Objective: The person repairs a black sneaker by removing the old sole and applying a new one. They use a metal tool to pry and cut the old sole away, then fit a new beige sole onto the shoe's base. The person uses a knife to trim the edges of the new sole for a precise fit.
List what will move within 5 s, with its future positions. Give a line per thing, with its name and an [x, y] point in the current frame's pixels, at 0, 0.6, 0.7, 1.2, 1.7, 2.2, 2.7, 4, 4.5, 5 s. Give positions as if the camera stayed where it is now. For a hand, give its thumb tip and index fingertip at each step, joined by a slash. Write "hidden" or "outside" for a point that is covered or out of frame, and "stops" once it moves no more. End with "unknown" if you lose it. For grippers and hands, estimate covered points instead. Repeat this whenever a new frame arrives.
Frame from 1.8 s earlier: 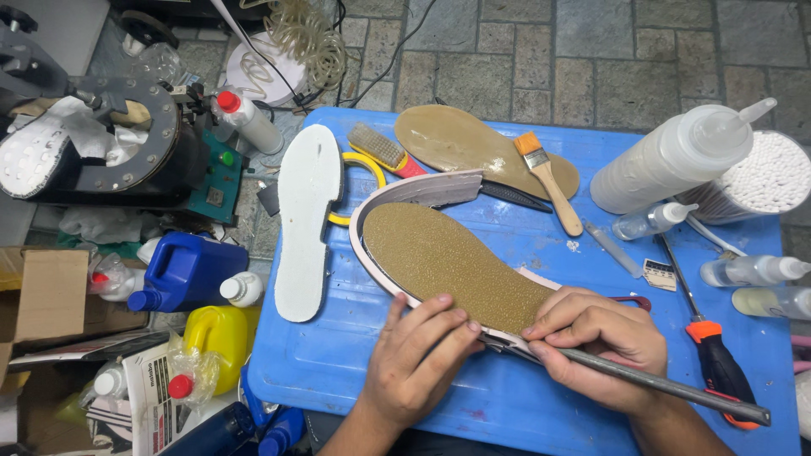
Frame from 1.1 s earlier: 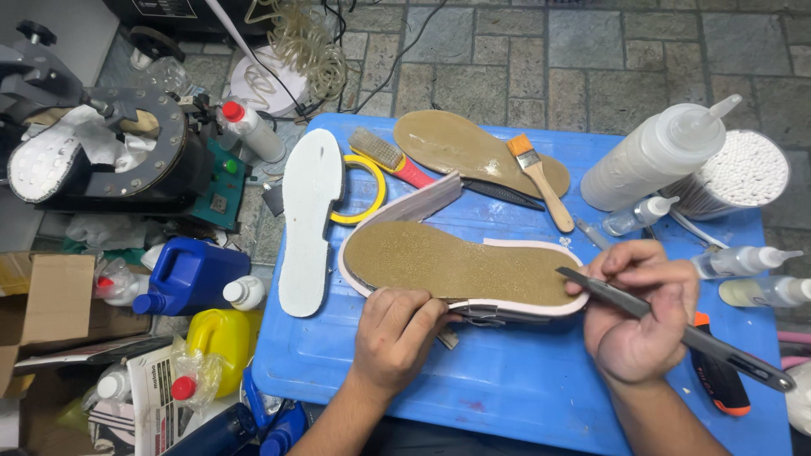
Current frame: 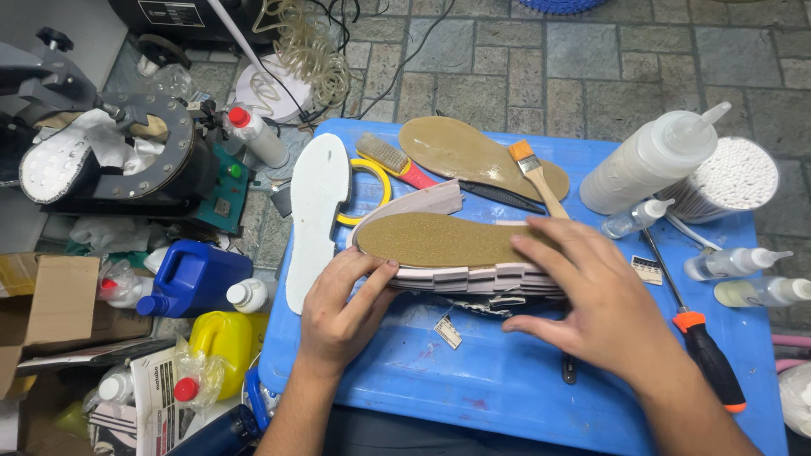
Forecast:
black sneaker with pale rubber trim: [456, 285] [453, 289] [451, 300] [430, 310] [387, 248] [434, 261] [430, 258] [441, 263] [422, 244] [426, 247]
textured tan sole with grey edge and white back: [456, 242] [453, 244] [456, 252] [441, 250] [458, 233] [528, 203] [488, 204] [555, 205] [479, 193] [457, 184]
left hand: [394, 289]/[391, 266] [418, 285]/[411, 286] [420, 293]/[415, 293] [396, 298]/[401, 284] [481, 327]/[475, 258] [453, 303]/[480, 271] [512, 336]/[474, 272] [501, 313]/[492, 305] [536, 315]/[494, 273] [517, 307]/[496, 283]
right hand: [513, 319]/[523, 239] [480, 311]/[490, 237] [480, 318]/[491, 227] [423, 300]/[414, 176] [435, 285]/[450, 176] [499, 243]/[530, 145] [462, 246]/[499, 143] [502, 260]/[550, 182] [449, 252]/[490, 170] [428, 231]/[483, 162]

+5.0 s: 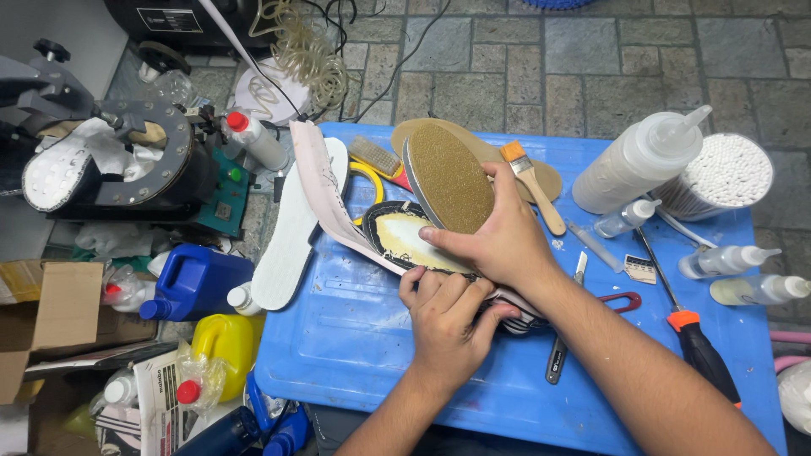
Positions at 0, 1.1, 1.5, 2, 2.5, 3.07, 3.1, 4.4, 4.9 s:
black sneaker with pale rubber trim: [424, 251] [442, 246] [432, 269] [434, 273] [426, 237] [413, 245] [413, 245] [420, 244] [433, 272]
textured tan sole with grey edge and white back: [456, 187] [491, 201] [468, 224] [465, 230] [475, 210] [455, 193] [455, 193] [463, 185] [481, 188]
white insole: [294, 228] [300, 207] [228, 244] hidden hidden hidden hidden hidden hidden
left hand: [517, 311]/[494, 287] [316, 202]/[300, 174] [230, 223]/[206, 240] [254, 267]/[242, 256] [502, 328]/[483, 268] [507, 322]/[484, 286] [507, 318]/[485, 285] [504, 292]/[493, 287] [497, 322]/[488, 316]
right hand: [427, 234]/[482, 165] [454, 247]/[510, 171] [451, 273]/[477, 171] [452, 267]/[476, 175] [454, 228]/[475, 161] [429, 240]/[478, 173] [429, 239]/[478, 174] [429, 228]/[488, 174] [447, 207]/[505, 160]

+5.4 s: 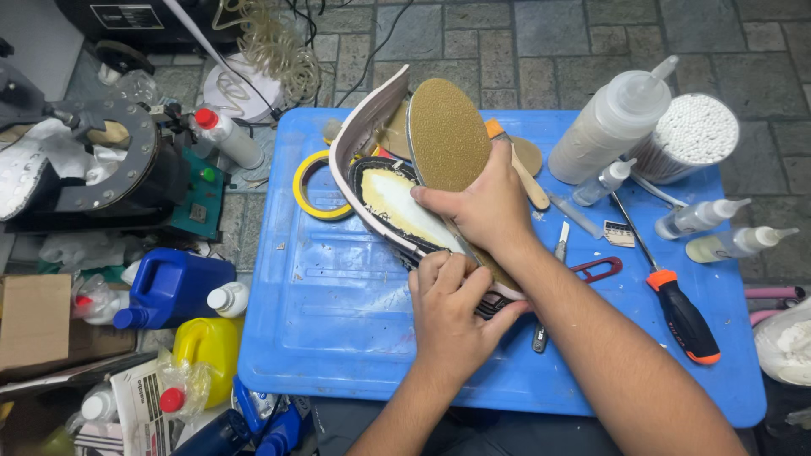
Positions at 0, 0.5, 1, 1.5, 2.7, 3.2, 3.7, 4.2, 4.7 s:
black sneaker with pale rubber trim: [416, 228] [421, 217] [418, 227] [403, 208] [408, 200] [417, 193] [403, 189] [401, 188] [394, 192]
textured tan sole with grey edge and white back: [454, 155] [466, 153] [480, 205] [470, 210] [472, 217] [473, 212] [470, 214] [474, 219] [453, 228]
left hand: [526, 308]/[491, 285] [533, 322]/[494, 286] [517, 324]/[493, 329] [478, 350]/[459, 325] [399, 371]/[378, 324] [418, 349]/[378, 310] [416, 317]/[367, 308] [420, 304]/[385, 321] [385, 311]/[337, 313]
right hand: [419, 193]/[480, 147] [430, 178]/[487, 147] [444, 165]/[445, 170] [432, 172]/[496, 123] [372, 286]/[397, 284] [369, 253]/[398, 264] [360, 223]/[388, 245] [364, 210]/[388, 232] [310, 235]/[357, 244]

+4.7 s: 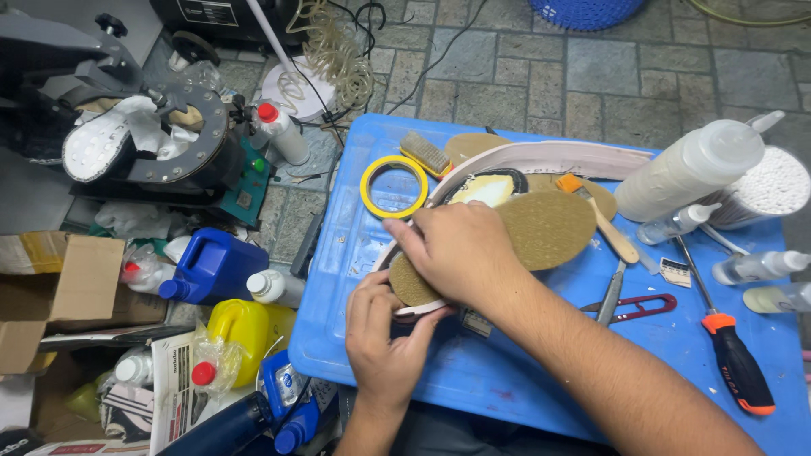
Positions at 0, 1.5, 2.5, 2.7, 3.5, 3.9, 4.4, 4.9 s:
black sneaker with pale rubber trim: [471, 196] [449, 208] [455, 209] [382, 252] [387, 246] [400, 237] [430, 236] [428, 231]
textured tan sole with grey edge and white back: [526, 236] [505, 275] [462, 292] [455, 284] [455, 281] [448, 261] [542, 295] [546, 316]
left hand: [447, 309]/[404, 304] [426, 297]/[397, 311] [439, 304]/[397, 286] [422, 281]/[395, 290] [425, 273]/[411, 267] [411, 261]/[408, 265] [418, 289]/[378, 242] [405, 285]/[344, 219]
right hand: [389, 226]/[426, 242] [374, 252]/[398, 236] [374, 259]/[384, 238] [383, 218]/[391, 207] [396, 210]/[401, 202] [434, 170]/[428, 171] [536, 203]/[550, 181] [543, 246]/[565, 202]

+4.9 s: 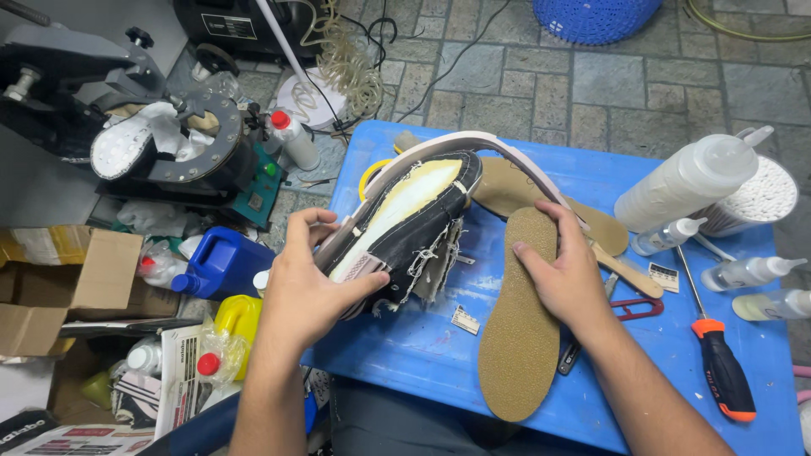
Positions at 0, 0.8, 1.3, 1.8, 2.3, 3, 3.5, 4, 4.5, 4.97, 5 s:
black sneaker with pale rubber trim: [405, 228] [392, 241] [370, 238] [240, 247] [277, 284] hidden hidden hidden hidden hidden hidden
textured tan sole with grey edge and white back: [523, 314] [513, 292] [513, 292] [513, 292] [513, 292] [513, 292] [556, 270] [572, 256] [631, 240] [636, 251] [634, 251]
left hand: [382, 279]/[327, 216] [378, 296]/[362, 285] [323, 297]/[351, 260] [215, 285]/[245, 268] [271, 286]/[256, 303] [356, 257]/[354, 250] [519, 248]/[512, 237] [522, 258]/[538, 228] [543, 262]/[551, 237] [529, 271]/[527, 263] [526, 271]/[525, 264]
right hand: [519, 247]/[541, 204] [472, 257]/[474, 222] [367, 350]/[343, 292] [460, 368]/[442, 325] [579, 342]/[581, 318] [574, 328]/[572, 307] [500, 295]/[560, 219] [519, 292]/[555, 221] [566, 260]/[587, 213] [576, 264]/[594, 220] [577, 264]/[594, 221]

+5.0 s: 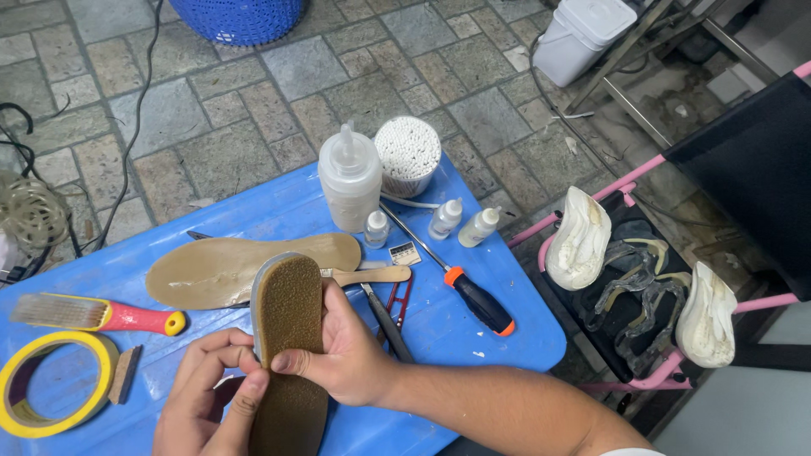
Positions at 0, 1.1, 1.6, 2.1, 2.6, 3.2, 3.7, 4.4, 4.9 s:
textured tan sole with grey edge and white back: [290, 348] [244, 393] [188, 428] [129, 454] outside outside [148, 454] [161, 451] [165, 451]
grey metal utility knife: [387, 324] [387, 324] [387, 324] [386, 331] [419, 335] [341, 324] [341, 328] stops
left hand: [260, 373]/[256, 364] [262, 362]/[241, 354] [237, 363]/[204, 317] [196, 355]/[149, 312] [183, 346]/[218, 299] [191, 330]/[186, 293] [174, 314]/[192, 287] [180, 308]/[209, 285] [192, 308]/[220, 287]
right hand: [279, 359]/[286, 284] [283, 336]/[277, 283] [275, 368]/[261, 355] [288, 357]/[295, 330] [357, 339]/[368, 307] [276, 375]/[246, 356] [274, 377]/[256, 356] [270, 381]/[250, 367] [277, 375]/[259, 365]

